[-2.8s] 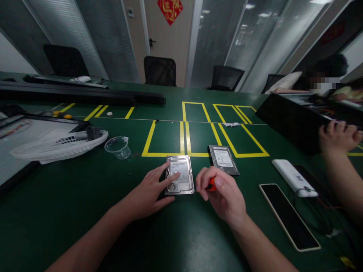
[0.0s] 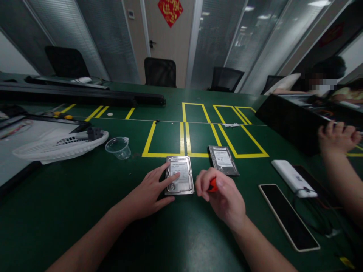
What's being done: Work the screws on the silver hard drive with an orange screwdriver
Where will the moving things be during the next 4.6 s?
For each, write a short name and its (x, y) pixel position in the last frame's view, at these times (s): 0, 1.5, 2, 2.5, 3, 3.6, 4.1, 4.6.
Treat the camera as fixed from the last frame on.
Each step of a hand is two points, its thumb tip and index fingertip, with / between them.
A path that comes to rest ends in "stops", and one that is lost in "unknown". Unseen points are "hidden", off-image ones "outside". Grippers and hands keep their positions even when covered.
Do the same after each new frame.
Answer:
right hand: (216, 177)/(204, 193) (217, 175)/(207, 184) (221, 174)/(207, 184) (215, 178)/(208, 183) (222, 175)/(207, 185) (212, 183)/(209, 185) (221, 177)/(207, 191) (214, 180)/(208, 182)

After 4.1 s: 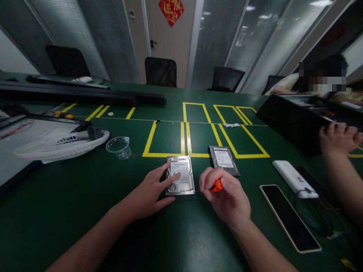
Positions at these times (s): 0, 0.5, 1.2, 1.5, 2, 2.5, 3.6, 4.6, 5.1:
right hand: (222, 177)/(208, 191) (215, 180)/(210, 182) (216, 182)/(210, 185) (216, 182)/(211, 183) (219, 179)/(207, 189) (222, 178)/(210, 186) (221, 176)/(207, 185) (221, 179)/(206, 189) (213, 186)/(211, 186)

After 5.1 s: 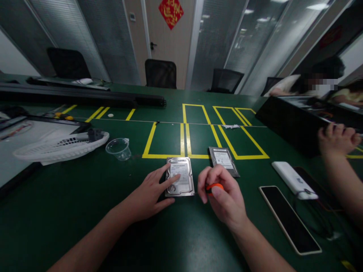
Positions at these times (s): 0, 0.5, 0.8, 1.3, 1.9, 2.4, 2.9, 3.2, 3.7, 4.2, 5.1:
right hand: (212, 187)/(210, 187) (209, 184)/(205, 191) (206, 190)/(200, 198) (216, 179)/(205, 192) (212, 183)/(211, 186) (219, 180)/(208, 190) (216, 179)/(212, 182) (223, 176)/(210, 188) (216, 180)/(213, 182) (222, 177)/(209, 189) (216, 175)/(212, 180)

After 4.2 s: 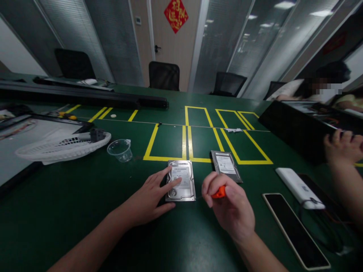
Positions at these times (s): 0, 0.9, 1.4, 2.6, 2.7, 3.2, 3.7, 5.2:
orange screwdriver: (218, 193) (217, 190) (216, 190) (216, 189) (216, 191) (213, 188) (210, 189) (221, 208)
right hand: (226, 184)/(212, 196) (220, 182)/(216, 187) (220, 185)/(217, 187) (228, 182)/(212, 191) (225, 183)/(210, 195) (225, 183)/(213, 191) (222, 180)/(210, 187) (211, 206)/(206, 197)

